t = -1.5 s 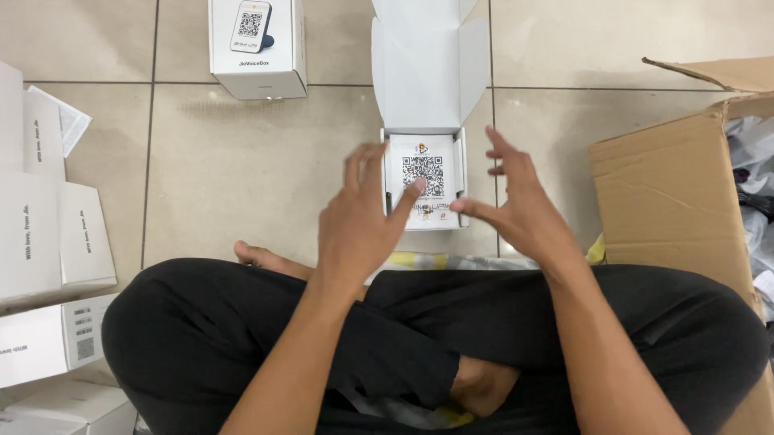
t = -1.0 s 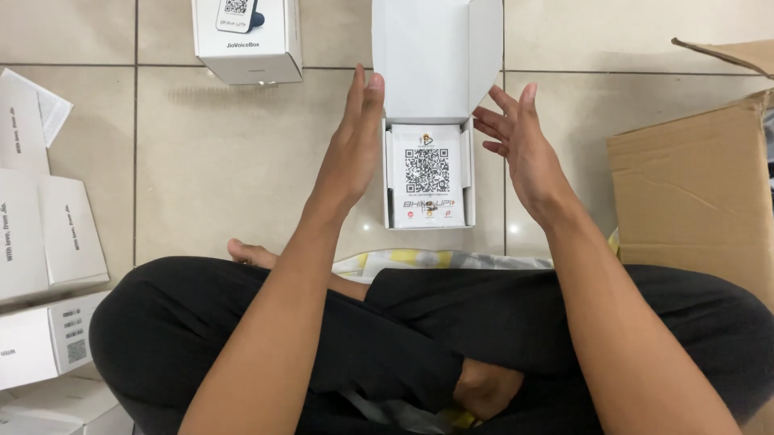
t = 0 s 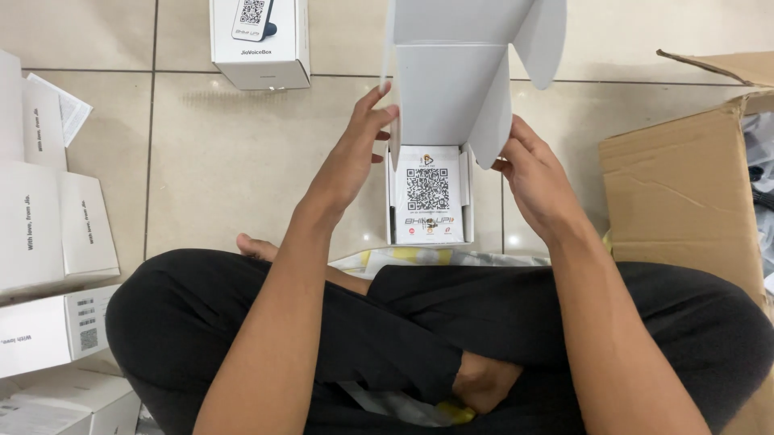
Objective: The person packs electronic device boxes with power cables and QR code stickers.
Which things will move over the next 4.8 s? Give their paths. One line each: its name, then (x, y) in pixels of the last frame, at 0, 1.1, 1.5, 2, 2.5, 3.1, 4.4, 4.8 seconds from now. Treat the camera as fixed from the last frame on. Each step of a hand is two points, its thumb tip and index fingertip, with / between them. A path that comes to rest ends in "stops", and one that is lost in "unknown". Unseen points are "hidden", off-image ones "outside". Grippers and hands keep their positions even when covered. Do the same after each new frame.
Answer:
white JioVoiceBox carton: (432, 184) (450, 195) (440, 166) (439, 163) (438, 158) (451, 144) (374, 76) (298, 15)
white JioVoiceBox carton: (260, 37) (260, 37) (260, 37) (260, 37) (260, 37) (260, 37) (222, 25) (202, 12)
left hand: (391, 109)/(388, 90) (429, 176)/(423, 141) (427, 188)/(373, 158) (417, 192)/(381, 180) (416, 199)/(384, 183) (429, 168)/(394, 157) (280, 118)/(252, 56) (266, 108)/(255, 44)
right hand: (499, 131)/(484, 107) (488, 173)/(472, 152) (468, 185)/(485, 155) (455, 196)/(482, 202) (456, 195)/(471, 205) (509, 143)/(506, 149) (390, 132)/(387, 78) (322, 68)/(309, 15)

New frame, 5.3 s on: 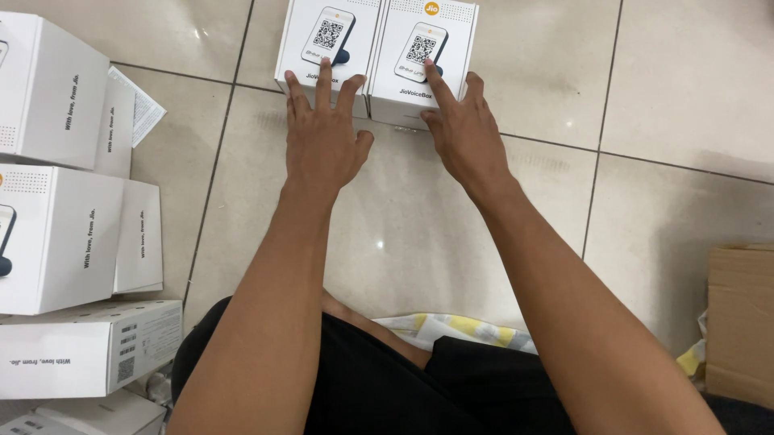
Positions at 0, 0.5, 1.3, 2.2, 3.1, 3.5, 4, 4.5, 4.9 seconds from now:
white JioVoiceBox carton: (421, 60) (419, 54) (427, 17) stops
white JioVoiceBox carton: (328, 48) (325, 44) (338, 3) stops
white JioVoiceBox carton: (51, 239) (51, 239) (51, 239) (51, 239) (44, 245) (420, 209) (529, 223) (537, 217) (537, 214)
left hand: (364, 138)/(358, 78) (358, 132)/(356, 69) (391, 104)/(399, 33) (99, 379)/(17, 331) (39, 424)/(14, 358) (453, 410)/(364, 293) (580, 372)/(544, 313) (505, 263)/(485, 232) (514, 264)/(479, 250)
right hand: (425, 115)/(430, 60) (425, 105)/(427, 54) (465, 126)/(490, 61) (212, 277)/(224, 212) (85, 235)/(102, 180) (517, 228)/(517, 174) (593, 232)/(614, 195) (560, 264)/(581, 238) (569, 256)/(571, 260)

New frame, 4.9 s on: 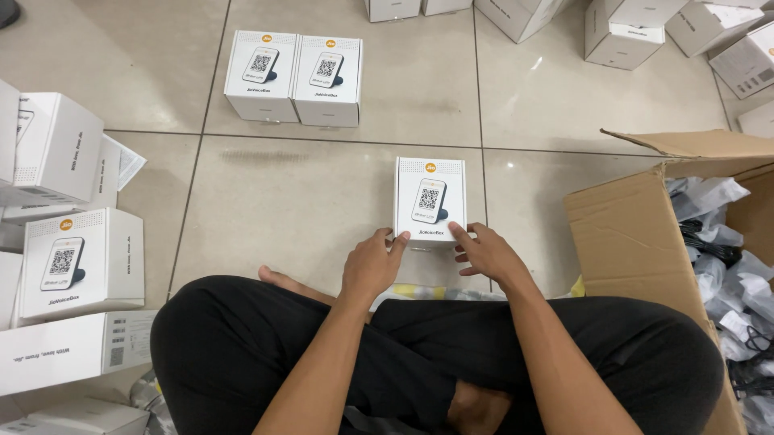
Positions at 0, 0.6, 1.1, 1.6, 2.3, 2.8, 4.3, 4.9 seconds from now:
white JioVoiceBox carton: (429, 203) (432, 200) (427, 193) (431, 190) (437, 178) (425, 185) (434, 221) (433, 247)
left hand: (408, 234)/(389, 235) (409, 231)/(394, 242) (405, 236)/(394, 234) (403, 226)/(383, 227) (399, 212)/(400, 207) (381, 192)/(387, 203) (405, 246)/(391, 213) (408, 290)/(389, 216)
right hand: (451, 225)/(464, 235) (453, 223)/(466, 235) (452, 222)/(464, 230) (448, 224)/(462, 225) (456, 231)/(463, 176) (445, 235)/(451, 181) (521, 131)/(527, 127) (483, 175)/(494, 156)

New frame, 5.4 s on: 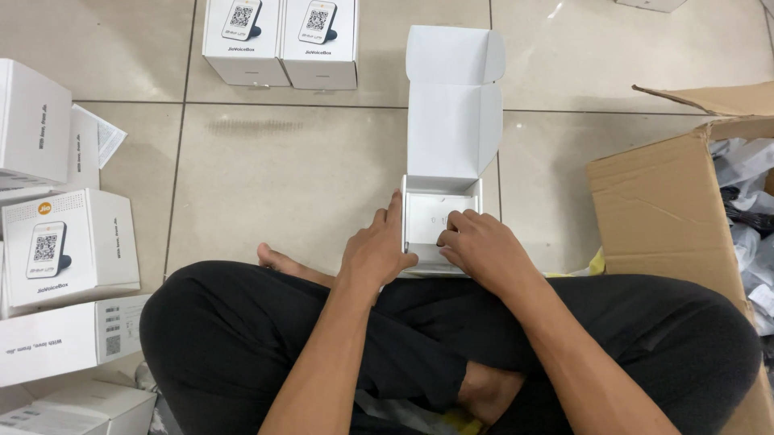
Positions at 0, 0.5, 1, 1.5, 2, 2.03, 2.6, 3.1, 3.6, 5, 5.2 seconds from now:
left hand: (410, 266)/(391, 191) (421, 272)/(388, 215) (421, 272)/(394, 229) (418, 272)/(391, 230) (418, 272)/(392, 232) (419, 272)/(392, 232) (419, 273)/(391, 231) (420, 274)/(392, 226) (418, 272)/(391, 224) (554, 248)/(513, 171) (685, 297)/(665, 222)
right hand: (442, 254)/(445, 246) (443, 256)/(452, 228) (442, 253)/(446, 226) (443, 257)/(444, 247) (444, 265)/(451, 225) (445, 264)/(450, 225) (444, 262)/(443, 247) (448, 266)/(455, 226) (456, 228)/(452, 196) (640, 252)/(664, 210) outside

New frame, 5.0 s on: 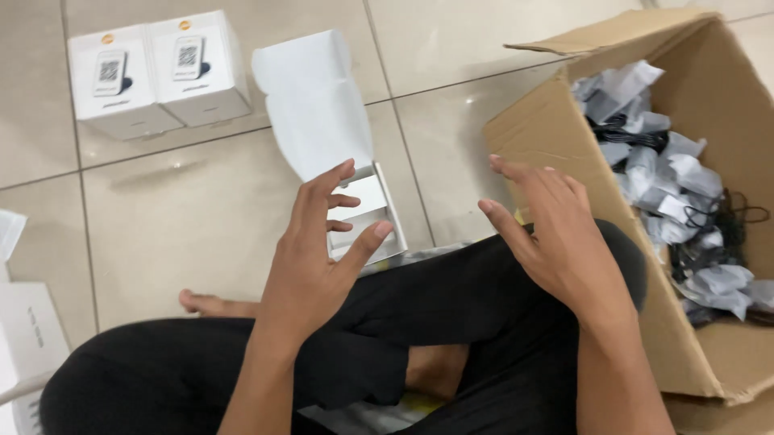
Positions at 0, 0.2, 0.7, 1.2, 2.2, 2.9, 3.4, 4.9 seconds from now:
coiled black cable: hidden hidden hidden hidden outside (433, 230) (406, 213) (324, 233)
plastic-wrapped power adapter: hidden hidden hidden hidden outside (424, 273) (354, 265) hidden
left hand: (389, 225)/(348, 162) (519, 238)/(495, 174) (736, 223)/(743, 190) (726, 215)/(739, 183) (762, 284)/outside (436, 307)/(420, 243) (355, 278)/(349, 254) (361, 261)/(345, 251)
right hand: (485, 207)/(498, 163) (627, 206)/(631, 174) (742, 263)/(723, 250) (618, 275)/(636, 237) outside/(770, 224) (420, 281)/(422, 238) (407, 202)/(391, 203) (352, 244)/(340, 225)

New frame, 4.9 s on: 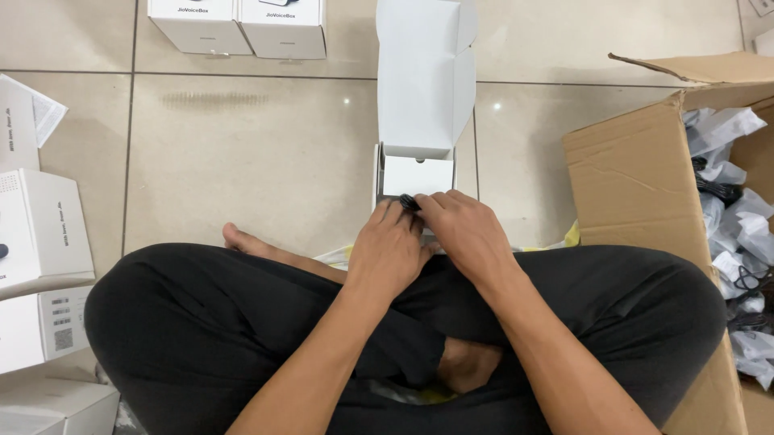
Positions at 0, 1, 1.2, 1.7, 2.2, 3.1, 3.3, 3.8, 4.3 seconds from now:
plastic-wrapped power adapter: hidden (400, 220) (400, 218) (416, 220) (416, 220) hidden hidden hidden hidden
left hand: (434, 240)/(416, 225) (419, 243)/(413, 227) (416, 247)/(414, 228) (391, 184)/(389, 180) (396, 188)/(391, 178) (401, 225)/(388, 170) (396, 227)/(390, 177) (386, 225)/(390, 196) (392, 240)/(372, 190)
right hand: (431, 221)/(423, 198) (440, 240)/(426, 211) (444, 233)/(438, 217) (482, 181)/(477, 172) (464, 190)/(470, 169) (459, 207)/(473, 168) (458, 212)/(467, 182) (454, 234)/(458, 209) (437, 230)/(432, 197)

